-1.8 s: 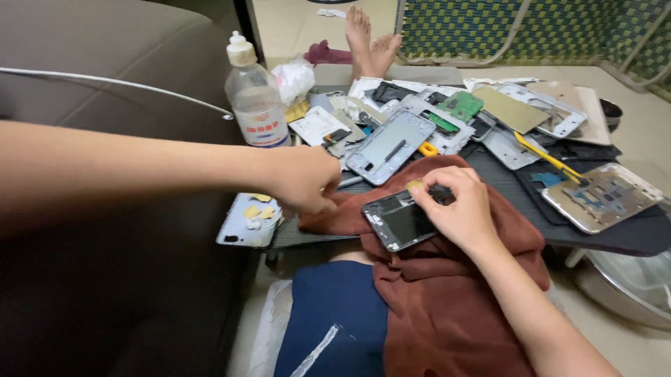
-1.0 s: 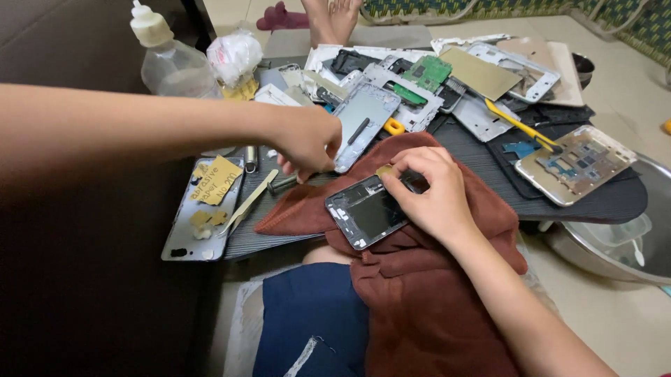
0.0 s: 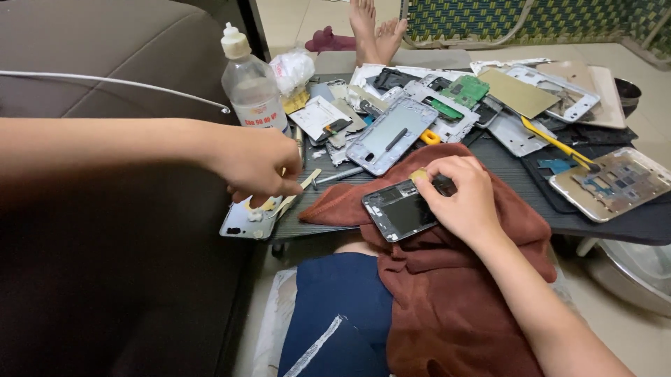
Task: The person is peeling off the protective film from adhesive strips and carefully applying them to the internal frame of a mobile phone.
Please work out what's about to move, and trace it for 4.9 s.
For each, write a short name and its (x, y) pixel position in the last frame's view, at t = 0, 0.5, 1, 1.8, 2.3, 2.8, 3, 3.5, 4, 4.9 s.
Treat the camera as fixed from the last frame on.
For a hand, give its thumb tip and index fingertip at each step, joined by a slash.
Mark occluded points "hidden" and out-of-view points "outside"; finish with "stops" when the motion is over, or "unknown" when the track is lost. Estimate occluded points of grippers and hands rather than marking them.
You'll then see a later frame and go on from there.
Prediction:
black phone frame: (410, 206) (411, 206) (412, 205) (412, 205) (413, 207) (428, 205) (426, 204) stops
left hand: (290, 188)/(266, 201) (290, 180)/(265, 193) (332, 199)/(312, 209) (294, 192)/(271, 202) (337, 192)/(311, 207) (367, 190)/(361, 202) (368, 192)/(364, 205) (375, 196)/(370, 192) stops
right hand: (420, 181)/(429, 187) (420, 181)/(429, 186) (421, 180)/(429, 187) (422, 179)/(430, 187) (422, 177)/(431, 185) (429, 178)/(440, 179) (435, 168)/(441, 173) (424, 192)/(430, 186) (416, 195)/(428, 196) (417, 192)/(430, 190)

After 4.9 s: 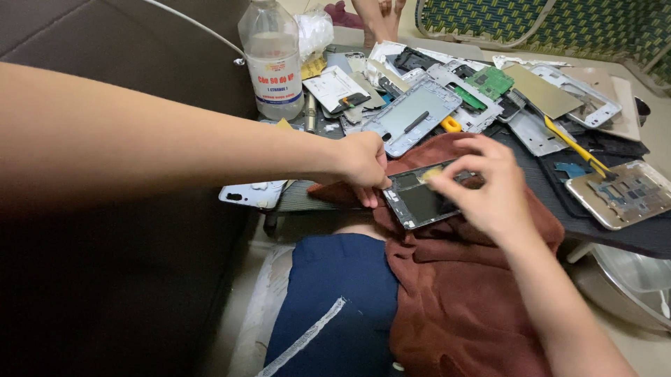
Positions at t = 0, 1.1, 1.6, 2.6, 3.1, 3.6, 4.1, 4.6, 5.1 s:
small yellow paper piece: (431, 175) (463, 165) (457, 162) (460, 164) (462, 164) (461, 164) (458, 160) (464, 159) (453, 162)
left hand: (387, 181)/(380, 179) (385, 179)/(379, 173) (383, 182)/(376, 172) (341, 200)/(338, 188) (345, 203)/(347, 195) (339, 203)/(338, 195) (342, 201)/(337, 195) (343, 192)/(336, 183) (384, 177)/(363, 172)
right hand: (430, 182)/(444, 181) (463, 173)/(473, 172) (454, 165)/(464, 169) (457, 168)/(466, 171) (461, 170)/(469, 173) (459, 170)/(468, 173) (455, 166)/(465, 171) (462, 163)/(472, 169) (450, 164)/(461, 173)

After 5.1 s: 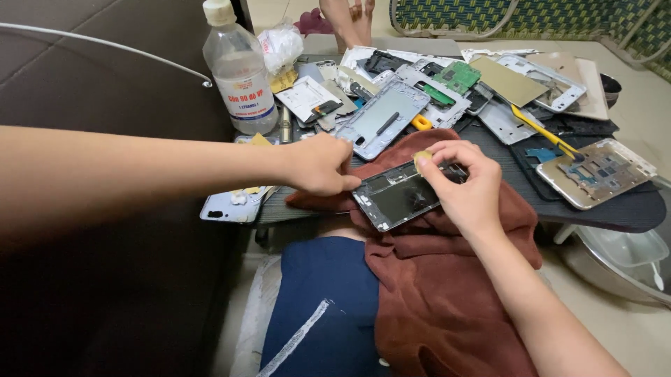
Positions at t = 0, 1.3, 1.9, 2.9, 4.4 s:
black phone frame: (407, 193) (405, 185) (408, 185) (400, 178) (396, 169)
small yellow paper piece: (421, 158) (418, 155) (444, 155) (425, 154) (454, 142)
left hand: (358, 180)/(339, 177) (351, 172)/(353, 179) (350, 174)/(352, 181) (352, 166)/(353, 177) (344, 161)/(350, 167)
right hand: (420, 161)/(431, 167) (421, 159)/(430, 163) (448, 159)/(456, 161) (428, 152)/(438, 157) (450, 147)/(460, 148)

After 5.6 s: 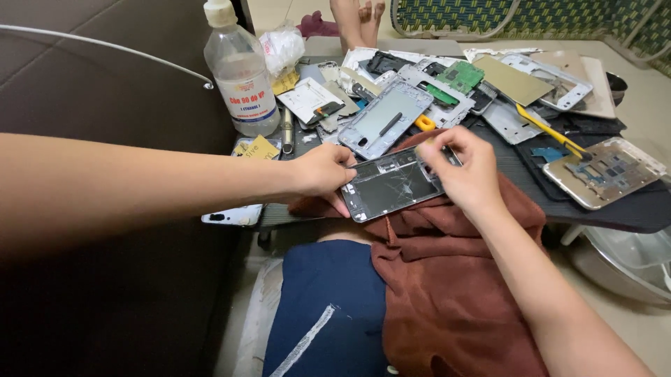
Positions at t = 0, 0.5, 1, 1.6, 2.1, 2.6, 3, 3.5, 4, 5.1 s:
black phone frame: (398, 181) (401, 180) (401, 181) (397, 183) (398, 184) (371, 197) (353, 193) stops
small yellow paper piece: (421, 150) (434, 143) (428, 145) (425, 148) (432, 146) (421, 140) (400, 169) (390, 183) (403, 161) (397, 172)
left hand: (350, 168)/(356, 175) (353, 166)/(358, 174) (353, 170)/(354, 175) (331, 179)/(329, 181) (356, 164)/(346, 158) (386, 175)/(382, 176) (359, 176)/(353, 174) (364, 177)/(357, 175) (367, 177)/(359, 173) (370, 180)/(361, 171)
right hand: (420, 150)/(430, 150) (432, 143)/(441, 149) (425, 151)/(435, 149) (421, 156)/(432, 155) (426, 151)/(440, 151) (415, 142)/(427, 143) (396, 177)/(404, 168) (393, 185)/(395, 180) (406, 162)/(409, 159) (396, 175)/(401, 173)

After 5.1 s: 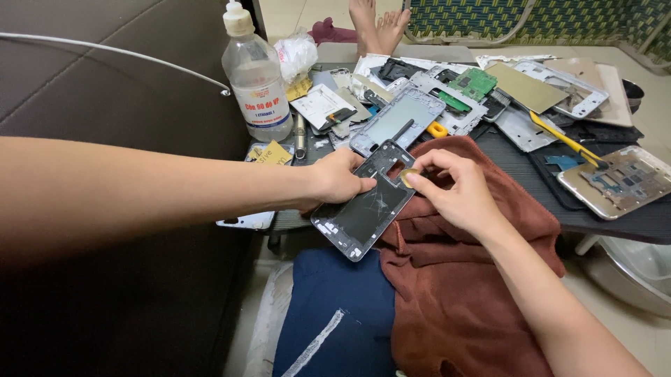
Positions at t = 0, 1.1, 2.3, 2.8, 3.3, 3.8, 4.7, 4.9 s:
small yellow paper piece: (408, 177) (408, 178) (417, 170) (411, 178) (416, 171) (411, 173) (402, 158) (398, 170)
right hand: (407, 180)/(411, 178) (407, 177)/(410, 178) (412, 170)/(418, 172) (408, 178)/(415, 177) (410, 168)/(417, 169) (406, 175)/(413, 175) (397, 154)/(409, 154) (391, 163)/(402, 160)

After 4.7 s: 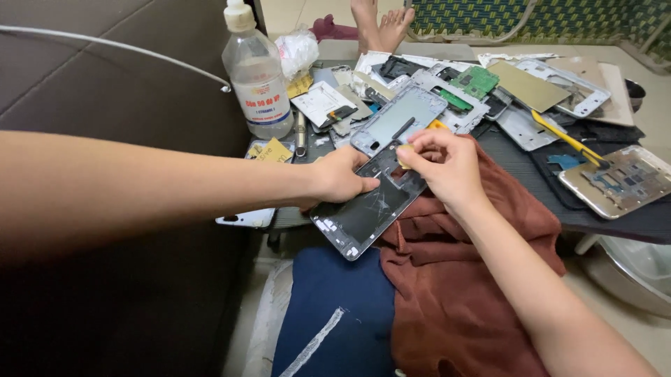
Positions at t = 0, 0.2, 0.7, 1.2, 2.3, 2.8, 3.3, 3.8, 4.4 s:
small yellow paper piece: (404, 156) (399, 168) (400, 159) (393, 162) (393, 154) (388, 154) (381, 162) (401, 148) (390, 153)
right hand: (398, 152)/(410, 152) (392, 161)/(404, 158) (396, 155)/(406, 147) (390, 164)/(391, 151) (390, 155)/(399, 150) (386, 153)/(395, 153) (380, 162)/(389, 159) (395, 151)/(407, 150) (389, 159)/(397, 156)

